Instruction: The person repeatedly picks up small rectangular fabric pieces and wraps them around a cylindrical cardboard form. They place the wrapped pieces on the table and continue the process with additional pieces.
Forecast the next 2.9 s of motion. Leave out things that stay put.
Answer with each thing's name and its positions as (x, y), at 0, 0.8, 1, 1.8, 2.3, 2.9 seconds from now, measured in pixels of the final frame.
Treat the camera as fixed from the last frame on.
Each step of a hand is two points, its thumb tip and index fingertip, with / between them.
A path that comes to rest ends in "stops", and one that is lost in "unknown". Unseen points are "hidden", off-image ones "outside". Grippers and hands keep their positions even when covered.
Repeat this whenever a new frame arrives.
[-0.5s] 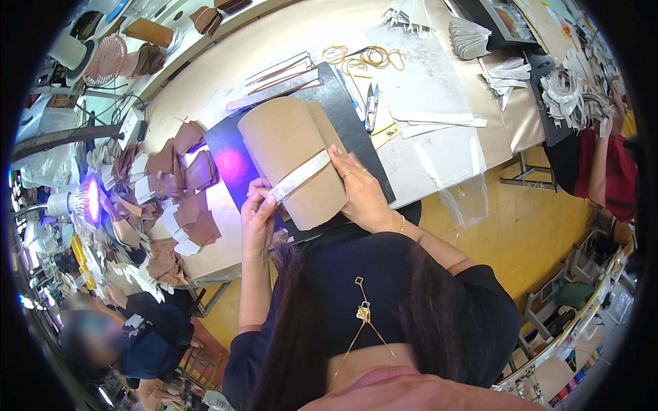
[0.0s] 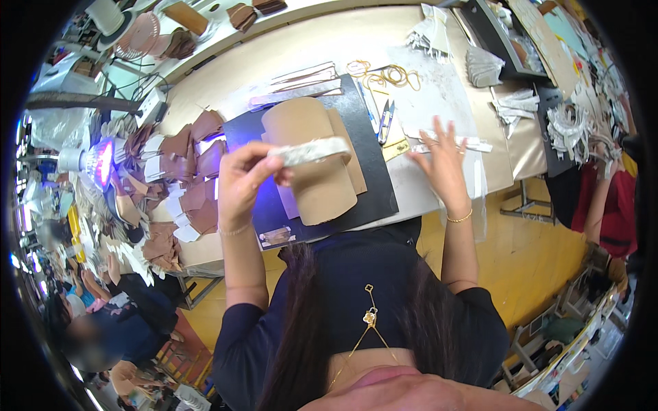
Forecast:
brown strip with white backing: (311, 152) (136, 182) stops
brown strip with white backing: hidden hidden hidden hidden (155, 256) (202, 237)
white fabric strip: (458, 145) (429, 139) (426, 140) (418, 140) (431, 138) (431, 137)
left hand: (269, 156)/(275, 153) (169, 201)/(173, 202) (146, 240)/(146, 243) (145, 263)/(145, 260) (134, 259)/(136, 253) (197, 238)/(194, 224)
right hand: (409, 161)/(419, 136) (441, 133)/(442, 124) (440, 134)/(441, 126) (438, 138)/(438, 132) (433, 140)/(435, 137) (421, 139)/(420, 132)

